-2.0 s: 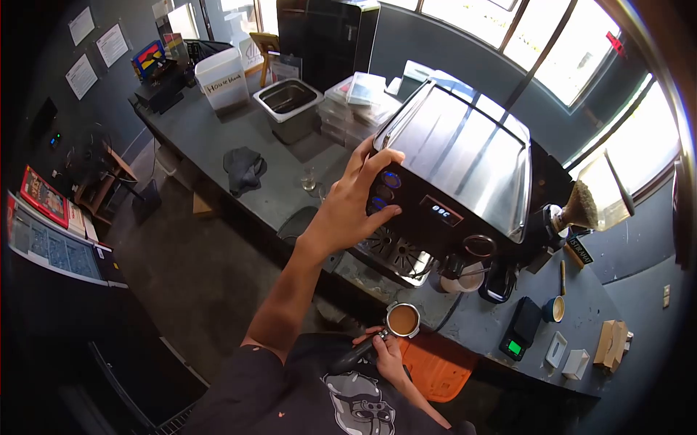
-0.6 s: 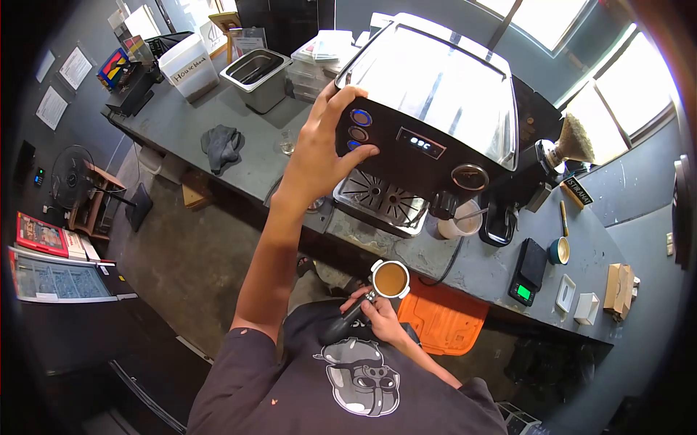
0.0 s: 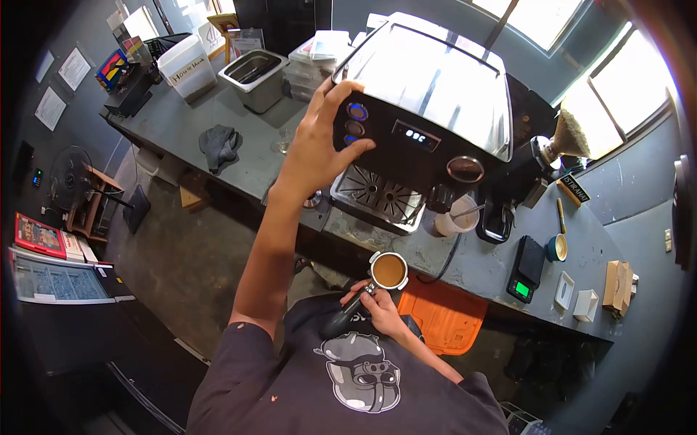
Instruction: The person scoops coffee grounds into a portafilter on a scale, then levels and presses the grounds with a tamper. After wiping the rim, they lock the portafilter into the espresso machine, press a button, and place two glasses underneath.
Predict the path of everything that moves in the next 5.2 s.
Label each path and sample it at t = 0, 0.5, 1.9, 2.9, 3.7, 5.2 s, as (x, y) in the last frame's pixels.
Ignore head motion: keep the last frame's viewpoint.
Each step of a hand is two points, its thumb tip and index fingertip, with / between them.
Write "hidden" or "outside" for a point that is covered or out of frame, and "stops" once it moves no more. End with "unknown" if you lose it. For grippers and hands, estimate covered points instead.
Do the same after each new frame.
portafilter with black handle: (368, 291) (371, 290) (349, 210) (348, 186) (350, 184) (350, 194)
right hand: (360, 294)/(351, 289) (364, 292)/(354, 288) (358, 197)/(348, 194) (361, 175)/(361, 163) (363, 174)/(365, 160) (373, 181)/(370, 169)

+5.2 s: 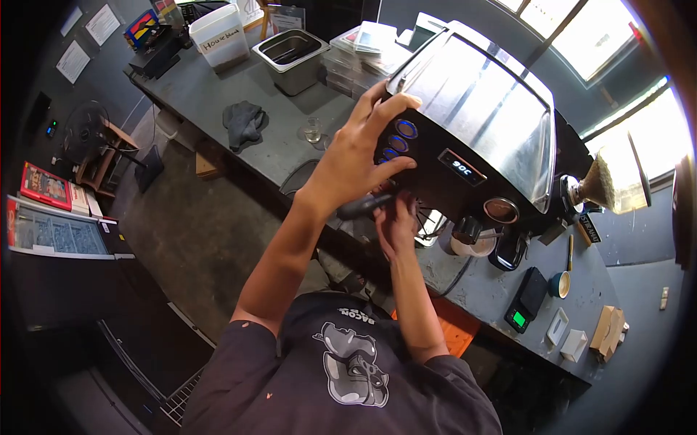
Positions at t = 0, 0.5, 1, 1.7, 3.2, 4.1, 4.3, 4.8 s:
portafilter with black handle: (376, 201) (408, 232) (411, 238) (376, 199) (414, 231) (413, 237) stops
small clear shot glass: hidden (330, 147) (330, 147) (330, 147) (330, 147) (330, 147) (335, 148) (347, 150)
left hand: (410, 163)/(413, 102) (412, 163)/(407, 97) (410, 161)/(413, 103) (411, 162)/(412, 102) (473, 154)/(465, 125) (403, 146)/(411, 99) (350, 113)/(339, 56) (320, 141)/(310, 113)
right hand: (401, 193)/(400, 179) (430, 207)/(414, 202) (426, 232)/(409, 213) (360, 163)/(359, 151) (393, 241)/(394, 249) (337, 194)/(339, 193) (334, 157)/(347, 145) (335, 156)/(354, 140)

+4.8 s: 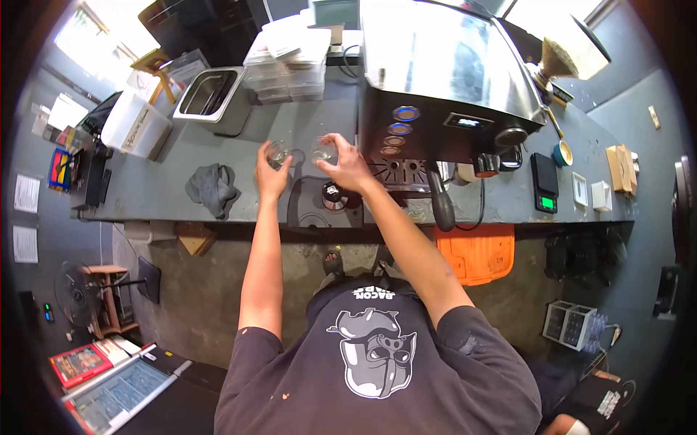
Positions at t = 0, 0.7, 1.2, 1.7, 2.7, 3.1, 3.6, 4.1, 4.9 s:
small clear shot glass: (278, 153) (382, 173) (389, 166) hidden hidden hidden hidden hidden hidden
translucent plastic cup with spoon: (465, 173) (465, 173) (465, 173) (465, 173) (533, 139) (533, 146) (531, 137) (542, 147) (542, 147)
left hand: (293, 158)/(267, 140) (397, 181)/(384, 161) (403, 176)/(395, 150) (373, 206)/(360, 192) (374, 219)/(366, 208) (380, 225)/(374, 215) (378, 226)/(375, 218) (482, 231)/(494, 253) (354, 243)/(365, 242)
right hand: (318, 164)/(326, 139) (401, 171)/(416, 164) (402, 182)/(423, 166) (477, 199)/(507, 179) (527, 135)/(552, 132) (527, 146)/(551, 145) (521, 139)/(553, 143) (484, 341)/(454, 321) (485, 161)/(487, 148)

